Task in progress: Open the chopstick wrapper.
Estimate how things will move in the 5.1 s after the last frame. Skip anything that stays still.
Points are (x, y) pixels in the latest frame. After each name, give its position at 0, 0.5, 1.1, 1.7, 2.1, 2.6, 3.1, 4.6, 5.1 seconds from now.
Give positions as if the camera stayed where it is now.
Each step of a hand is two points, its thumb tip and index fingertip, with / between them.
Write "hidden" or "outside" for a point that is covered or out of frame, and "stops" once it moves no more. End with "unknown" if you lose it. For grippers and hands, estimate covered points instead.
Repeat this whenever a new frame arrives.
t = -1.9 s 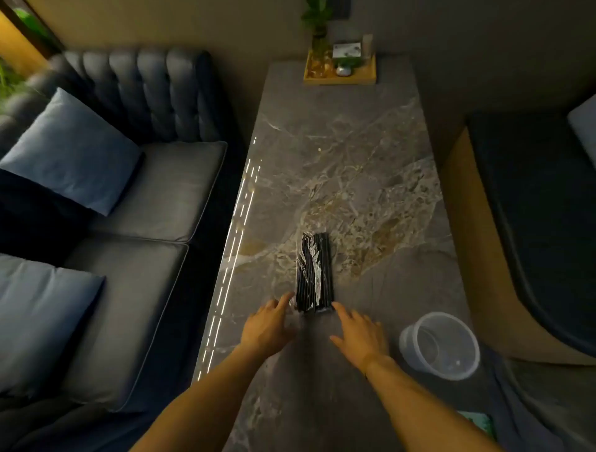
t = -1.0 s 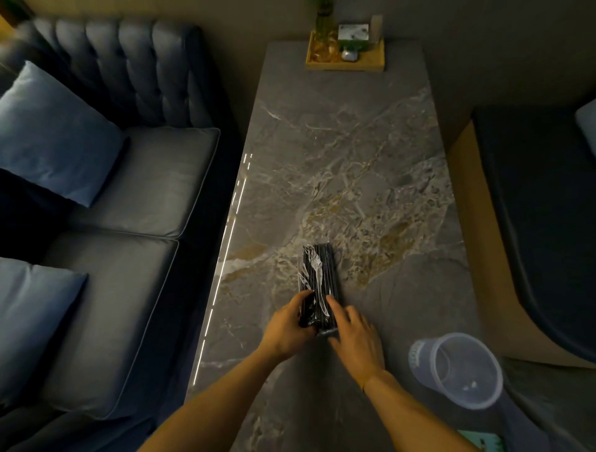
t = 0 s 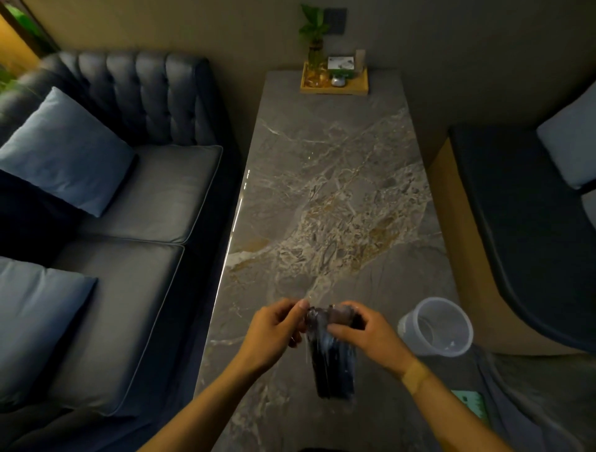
clear plastic wrapper: (332, 352) (329, 396) (327, 401) (327, 384) (331, 389) (332, 385) (326, 371) (317, 326) (327, 341)
bundle of black chopsticks: (332, 356) (329, 401) (327, 405) (328, 399) (331, 403) (330, 400) (322, 390) (314, 326) (325, 328)
left hand: (306, 303)/(312, 312) (317, 383)/(324, 333) (314, 351)/(316, 339) (316, 300)/(313, 301) (314, 336)/(313, 338) (318, 333)/(316, 335) (317, 331)/(316, 332) (300, 295)/(300, 290) (335, 298)/(330, 292)
right hand: (329, 332)/(329, 317) (324, 368)/(324, 349) (329, 408)/(328, 368) (312, 371)/(313, 355) (315, 373)/(317, 358) (312, 351)/(331, 325) (341, 335)/(345, 317) (340, 301)/(338, 293) (326, 301)/(332, 300)

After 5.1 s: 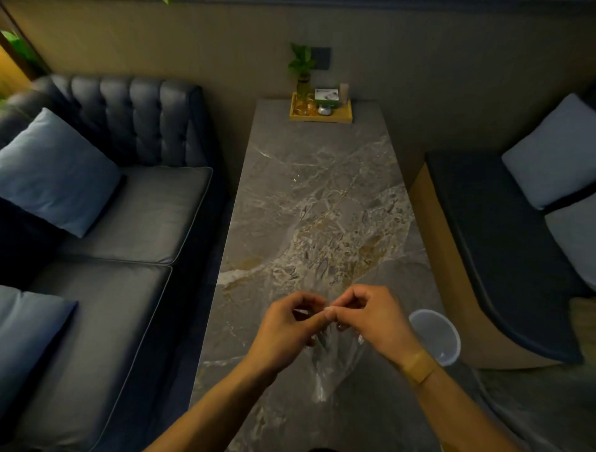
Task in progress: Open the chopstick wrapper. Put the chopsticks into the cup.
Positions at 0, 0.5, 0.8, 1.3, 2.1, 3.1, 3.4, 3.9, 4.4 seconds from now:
clear plastic wrapper: (328, 352) (328, 349) (326, 329) (318, 323) (319, 302) (353, 309) (372, 318) (393, 314) (405, 316)
bundle of black chopsticks: (325, 340) (325, 330) (326, 318) (319, 304) (326, 303) (331, 307) (337, 310) (348, 302) (364, 306)
left hand: (335, 309)/(330, 303) (317, 302)/(322, 302) (292, 292)/(298, 291) (298, 283)/(302, 285) (289, 328)/(290, 323) (271, 292)/(276, 290) (290, 294)/(298, 294) (321, 278)/(330, 279) (345, 269)/(361, 274)
right hand: (326, 313)/(332, 312) (337, 310)/(342, 313) (370, 300)/(377, 307) (322, 311)/(327, 289) (327, 263)/(330, 262) (449, 305)/(446, 304) (462, 315)/(457, 313) (474, 316)/(472, 314) (471, 323)/(470, 322)

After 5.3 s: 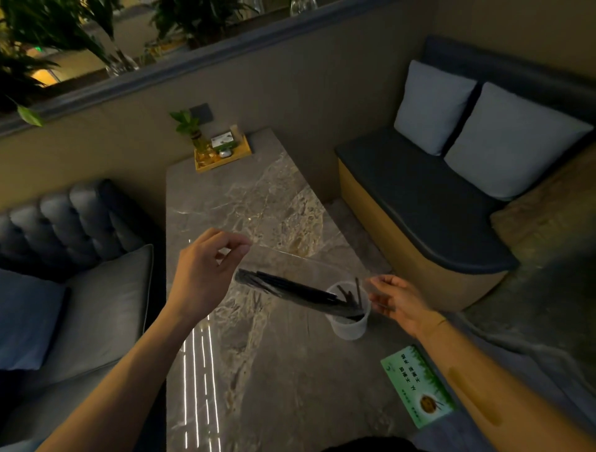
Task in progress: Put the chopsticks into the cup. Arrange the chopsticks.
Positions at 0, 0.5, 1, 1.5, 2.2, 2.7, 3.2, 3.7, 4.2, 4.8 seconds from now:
clear plastic wrapper: (302, 281) (306, 267) (303, 244) (243, 247) (185, 392) (213, 437) (221, 431) (224, 428) (227, 423) (232, 424)
bundle of black chopsticks: (300, 294) (329, 295) (343, 302) stops
left hand: (247, 246)/(253, 245) (267, 216)/(272, 213) (271, 183)/(277, 181) (180, 187)/(182, 184) (111, 394)/(119, 391) (166, 423)/(169, 426) (174, 416)/(176, 418) (182, 414)/(183, 416) (182, 410)/(185, 414) outside/(217, 428)
right hand: (371, 281)/(370, 279) (373, 282)/(372, 279) (368, 276)/(366, 274) (344, 264)/(344, 265) (253, 334)/(256, 322) (277, 375)/(280, 378) (286, 374)/(286, 386) (291, 370)/(290, 372) (295, 356)/(297, 368) (294, 431)/(297, 402)

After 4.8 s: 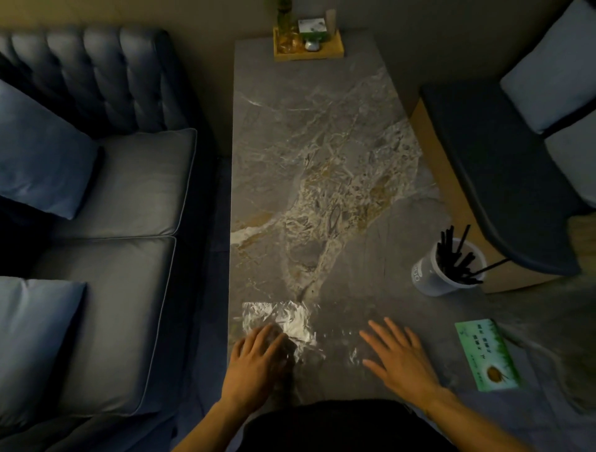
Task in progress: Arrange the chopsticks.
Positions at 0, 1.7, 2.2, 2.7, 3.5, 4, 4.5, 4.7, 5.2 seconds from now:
clear plastic wrapper: (317, 337) (306, 325) stops
bundle of black chopsticks: (455, 260) (453, 253) (482, 253) (474, 257) (464, 260) (453, 260) (451, 259) stops
left hand: (283, 363)/(284, 333) (494, 276)/(456, 214) (514, 253)/(496, 233) (506, 256)/(496, 240) (500, 252)/(489, 248) (457, 238)/(458, 239) (471, 249)/(450, 228) (478, 256)/(451, 224) (463, 293)/(422, 256)
right hand: (367, 359)/(366, 334) (458, 294)/(449, 231) unknown

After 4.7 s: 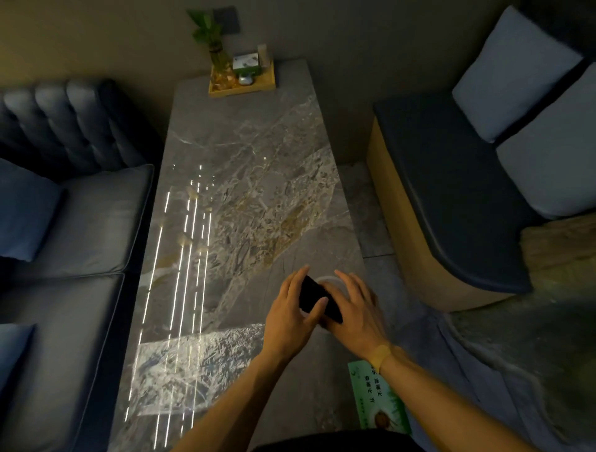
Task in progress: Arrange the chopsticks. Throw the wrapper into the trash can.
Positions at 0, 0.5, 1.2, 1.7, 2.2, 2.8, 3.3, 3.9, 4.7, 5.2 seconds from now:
clear plastic wrapper: (199, 369) (199, 369) (199, 369) (199, 369) (199, 376) (197, 390) (271, 431) outside outside outside
left hand: (327, 299)/(309, 265) (311, 340)/(282, 300) (218, 406)/(214, 388) (147, 388)/(147, 353) (156, 380)/(161, 338) (165, 373)/(165, 370) (245, 412)/(240, 413) outside outside outside
right hand: (317, 315)/(324, 284) (336, 325)/(344, 292) (325, 373)/(328, 364) (241, 370)/(249, 323) (240, 366)/(250, 336) (230, 367)/(229, 359) outside/(338, 448) outside outside outside

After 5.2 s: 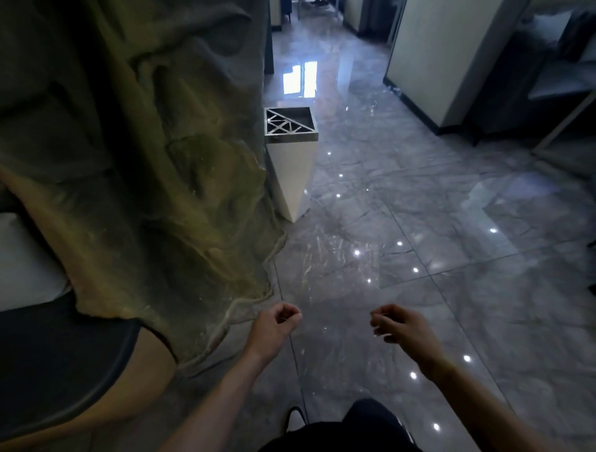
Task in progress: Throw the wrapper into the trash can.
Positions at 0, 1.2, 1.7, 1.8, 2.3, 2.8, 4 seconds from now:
clear plastic wrapper: (335, 308) (391, 178) (371, 137) (368, 129) (366, 108) (372, 81) (311, 79)
left hand: (298, 317)/(299, 317) (367, 182)/(369, 180) (350, 138)/(352, 134) (348, 132)/(349, 128) (350, 107)/(352, 104) (356, 85)/(357, 83) (307, 84)/(304, 86)
right hand: (375, 317)/(371, 316) (421, 177)/(418, 178) (395, 135)/(393, 135) (391, 129)/(389, 129) (388, 104)/(387, 104) (389, 76)/(388, 76) (308, 70)/(308, 69)

